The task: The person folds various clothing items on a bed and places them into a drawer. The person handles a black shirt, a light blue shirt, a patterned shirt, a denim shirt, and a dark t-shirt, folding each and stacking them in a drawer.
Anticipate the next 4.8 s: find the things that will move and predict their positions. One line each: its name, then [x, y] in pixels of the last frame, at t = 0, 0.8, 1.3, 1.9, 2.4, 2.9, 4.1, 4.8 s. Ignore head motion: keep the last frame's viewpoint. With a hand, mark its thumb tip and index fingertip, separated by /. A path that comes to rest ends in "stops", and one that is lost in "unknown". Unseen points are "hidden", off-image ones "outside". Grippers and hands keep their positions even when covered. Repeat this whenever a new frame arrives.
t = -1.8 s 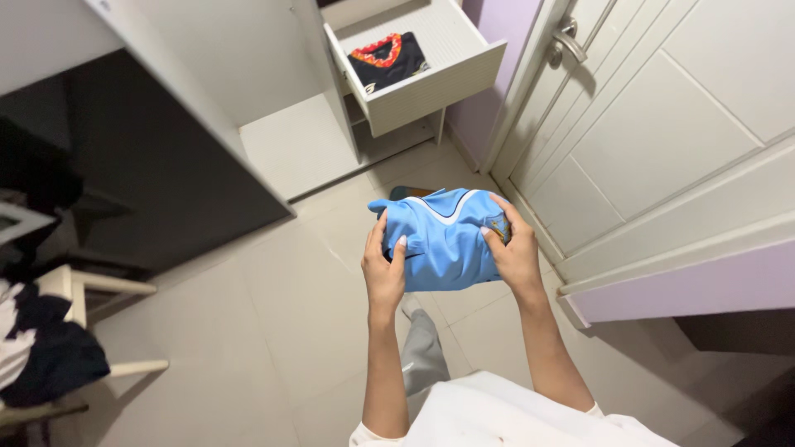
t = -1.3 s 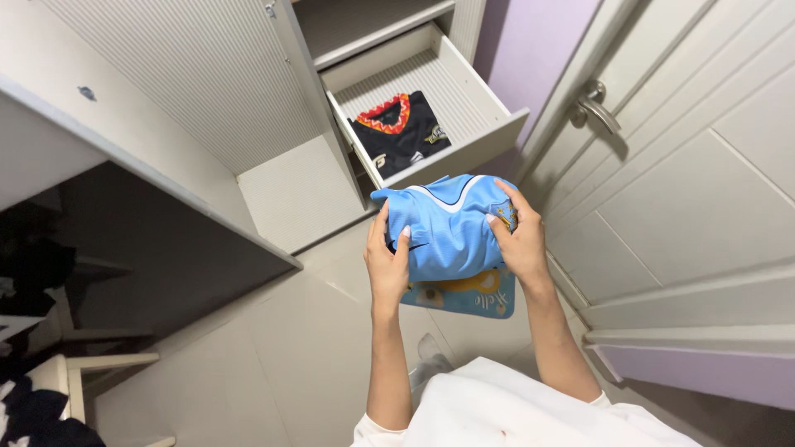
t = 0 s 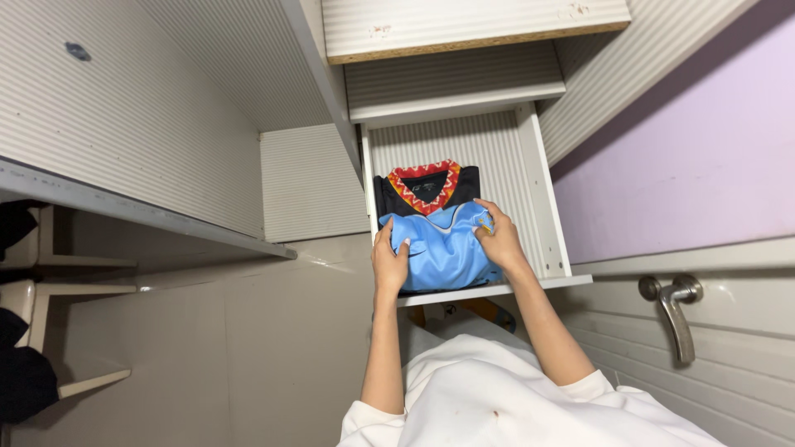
light blue jersey: [440, 250] [430, 215] [431, 217] [430, 231] [431, 231] [431, 233] [430, 232] [423, 234]
left hand: [406, 239]/[390, 216] [414, 242]/[394, 218] [408, 244]/[392, 223] [402, 262]/[392, 239] [439, 275]/[426, 211] [422, 286]/[424, 216] [403, 265]/[421, 219] [402, 231]/[385, 205]
right hand: [477, 231]/[476, 201] [462, 229]/[475, 219] [459, 227]/[471, 212] [463, 254]/[471, 228] [449, 255]/[448, 207] [449, 276]/[436, 214] [468, 275]/[440, 218] [415, 217]/[415, 186]

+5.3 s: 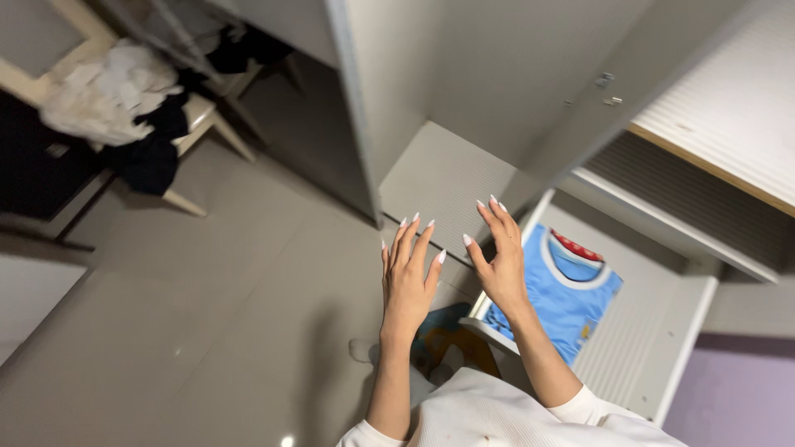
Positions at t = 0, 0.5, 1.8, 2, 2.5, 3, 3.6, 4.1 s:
left hand: [441, 258]/[430, 226] [285, 242]/[266, 213] outside outside outside outside outside outside
right hand: [466, 241]/[481, 205] [305, 225]/[307, 184] outside outside outside outside outside outside

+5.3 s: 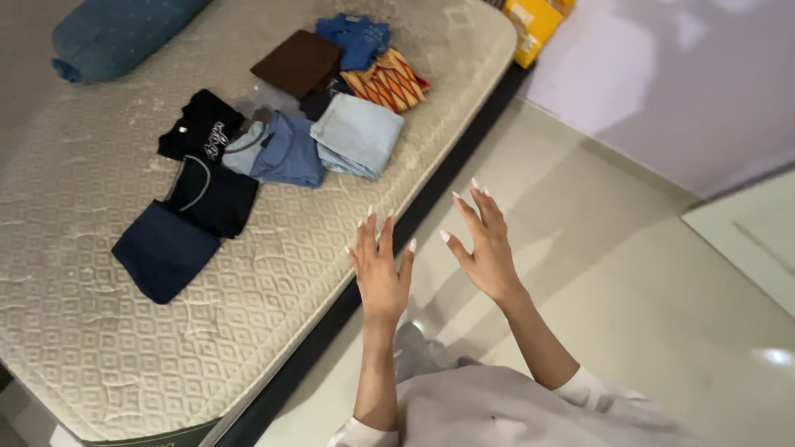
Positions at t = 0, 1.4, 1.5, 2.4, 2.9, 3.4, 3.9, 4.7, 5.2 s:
orange and red patterned shirt: [386, 82] [386, 82] [386, 82] [390, 82] [391, 93] [401, 86] [420, 71] [399, 7] [375, 51]
left hand: [411, 247]/[390, 215] [377, 42]/[358, 27] [381, 40]/[360, 27] [377, 96]/[367, 88] [374, 96]/[360, 102] [391, 96]/[377, 94] [404, 84]/[392, 87] [386, 31]/[358, 23] [367, 78]/[337, 77]
right hand: [445, 236]/[458, 196] [421, 25]/outside [423, 19]/outside [411, 79]/[410, 57] [402, 86]/[403, 74] [417, 77]/[416, 65] [439, 58]/[436, 42] outside [395, 33]/[381, 15]

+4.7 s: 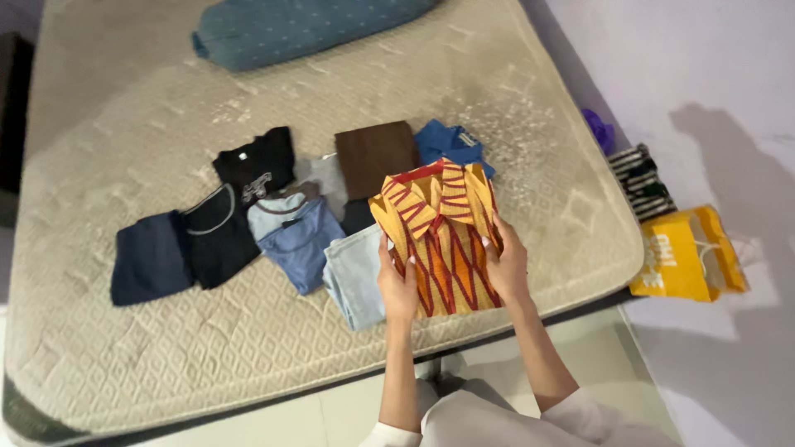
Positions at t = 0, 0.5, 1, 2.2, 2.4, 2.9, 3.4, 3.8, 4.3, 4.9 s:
orange and red patterned shirt: [442, 240] [371, 281] [273, 372] outside outside outside outside outside outside outside
left hand: [409, 257]/[382, 231] [339, 308]/[305, 289] [239, 415]/[203, 401] outside outside outside outside outside outside outside
right hand: [487, 238]/[493, 212] [415, 268]/[412, 241] [316, 348]/[301, 320] outside outside outside outside outside outside outside

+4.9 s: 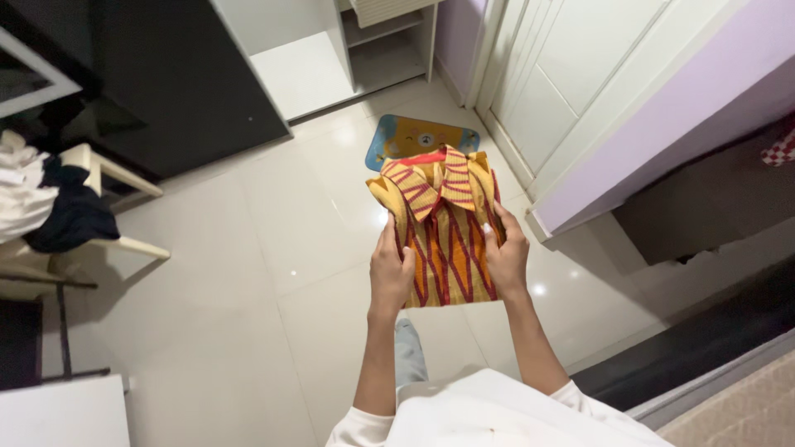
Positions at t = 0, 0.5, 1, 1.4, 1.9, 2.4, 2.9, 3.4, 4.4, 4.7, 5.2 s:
orange and red patterned shirt: [442, 228] [417, 101] [413, 45] outside outside outside outside outside outside outside outside
left hand: [404, 250]/[388, 211] [386, 116]/[372, 85] [387, 54]/[375, 35] outside outside outside outside outside [431, 2]/outside outside [433, 3]/outside
right hand: [489, 225]/[495, 202] [459, 100]/[466, 82] [448, 43]/[453, 27] outside outside outside outside outside outside outside outside

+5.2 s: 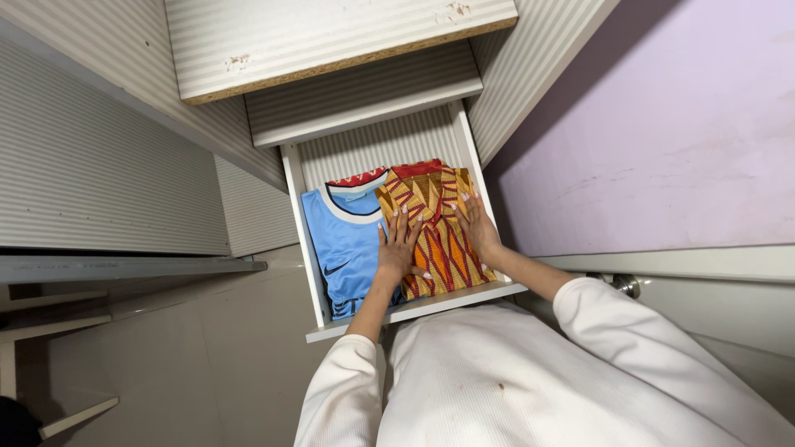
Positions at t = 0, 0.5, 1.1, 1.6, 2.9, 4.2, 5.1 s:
left hand: [429, 281]/[419, 215] [435, 274]/[419, 214] [437, 269]/[421, 212] [430, 265]/[412, 200] [420, 282]/[413, 217] [353, 269]/[315, 242] outside
right hand: [475, 241]/[452, 203] [430, 256]/[428, 209] [435, 258]/[434, 210] [434, 249]/[431, 192] [459, 277]/[438, 217] [356, 249]/[354, 210] [126, 423]/[100, 397]

